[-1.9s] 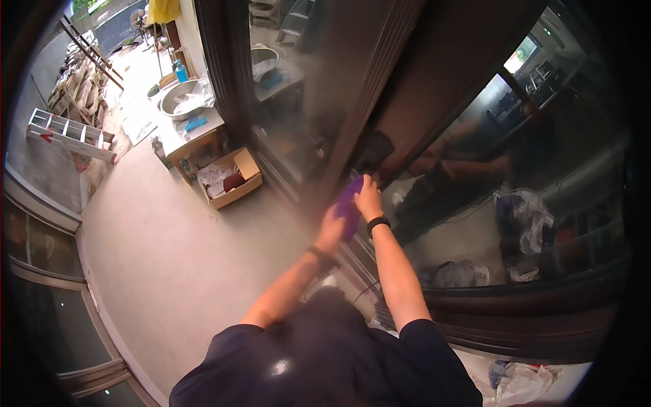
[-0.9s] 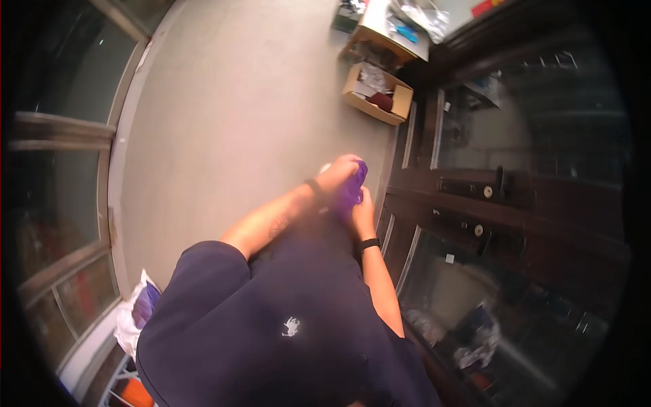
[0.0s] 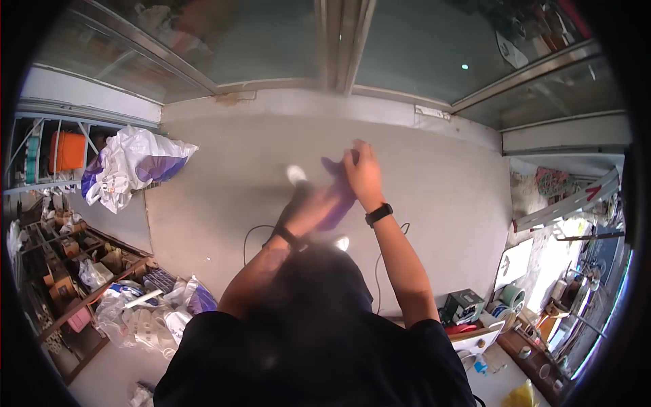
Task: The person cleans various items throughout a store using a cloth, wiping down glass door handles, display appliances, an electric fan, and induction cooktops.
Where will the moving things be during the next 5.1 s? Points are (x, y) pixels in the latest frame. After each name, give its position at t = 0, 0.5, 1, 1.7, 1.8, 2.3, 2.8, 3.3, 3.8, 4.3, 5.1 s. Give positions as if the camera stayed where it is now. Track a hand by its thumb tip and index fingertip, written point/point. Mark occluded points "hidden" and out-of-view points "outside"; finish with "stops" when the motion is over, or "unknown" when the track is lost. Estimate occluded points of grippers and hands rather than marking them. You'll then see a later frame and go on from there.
purple cloth: (340, 189) (310, 3) outside outside outside outside outside outside outside outside outside
glass door with red banner: (244, 41) outside outside outside outside outside outside outside outside outside outside
left hand: (334, 195)/(334, 192) (302, 2)/(302, 3) outside outside outside outside outside outside outside outside outside
right hand: (348, 154)/(356, 144) outside outside outside outside outside outside outside outside outside outside

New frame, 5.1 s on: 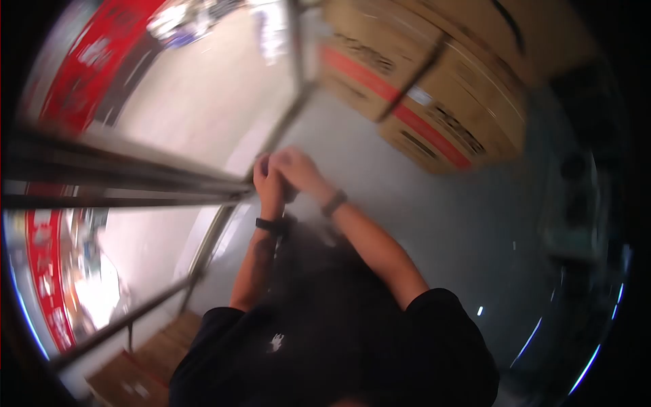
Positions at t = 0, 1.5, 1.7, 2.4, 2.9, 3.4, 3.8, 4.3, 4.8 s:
purple cloth: (288, 187) (563, 282) (557, 281) (570, 287) (572, 292) (582, 289) (585, 293) (602, 284) (593, 272)
left hand: (271, 159)/(266, 152) (567, 269)/(563, 275) (563, 273)/(559, 275) (574, 282)/(573, 281) (577, 281)/(575, 281) (586, 281)/(584, 281) (585, 282)/(583, 283) (603, 273)/(604, 271) (591, 273)/(592, 270)
right hand: (272, 160)/(278, 159) (563, 291)/(562, 291) (557, 289)/(556, 288) (567, 296)/(564, 299) (569, 303)/(568, 304) (579, 299)/(579, 300) (586, 301)/(585, 302) (603, 290)/(604, 290) (589, 282)/(590, 281)

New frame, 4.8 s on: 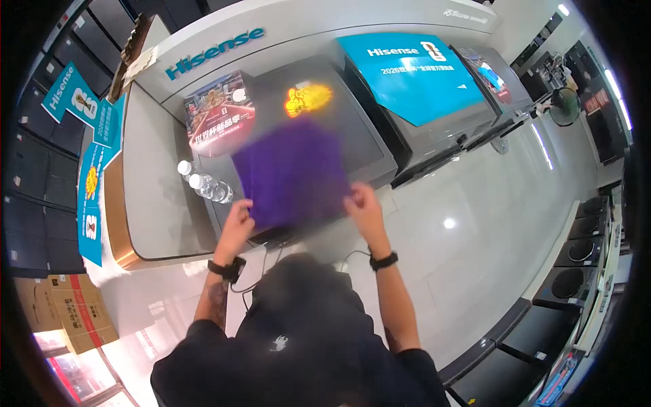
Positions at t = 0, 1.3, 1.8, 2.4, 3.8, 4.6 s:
purple cloth: (293, 175) (303, 225) (297, 174) (301, 201) (301, 211) (342, 192)
left hand: (250, 224)/(252, 203) (254, 254)/(257, 247) (186, 151)/(191, 134) (256, 254)/(250, 242) (256, 266)/(252, 255) (238, 181)/(231, 164)
right hand: (347, 200)/(355, 186) (382, 230)/(390, 210) (403, 101)/(413, 71) (366, 228)/(369, 217) (369, 237)/(371, 225) (435, 137)/(442, 118)

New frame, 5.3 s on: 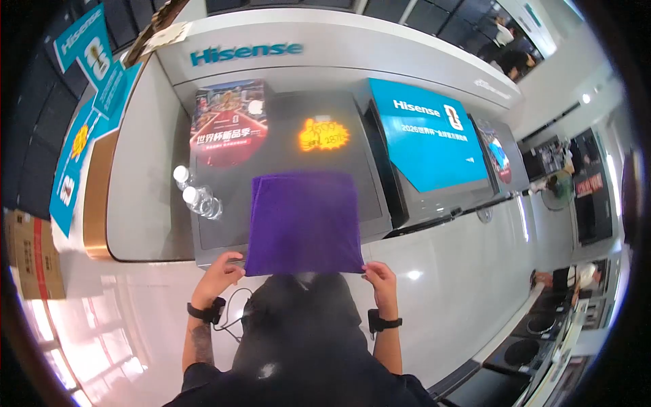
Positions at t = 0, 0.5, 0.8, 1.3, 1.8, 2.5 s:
purple cloth: (304, 224) (304, 213) (307, 204) (307, 200) (333, 220) (432, 205)
left hand: (241, 274)/(241, 263) (234, 210)/(233, 194) (261, 215)/(252, 195) (293, 222)/(289, 199) (323, 241)/(316, 219) (430, 223)/(431, 202)
right hand: (367, 271)/(367, 264) (379, 204)/(378, 193) (356, 212)/(359, 198) (306, 213)/(310, 193) (343, 242)/(340, 222) (443, 221)/(443, 214)

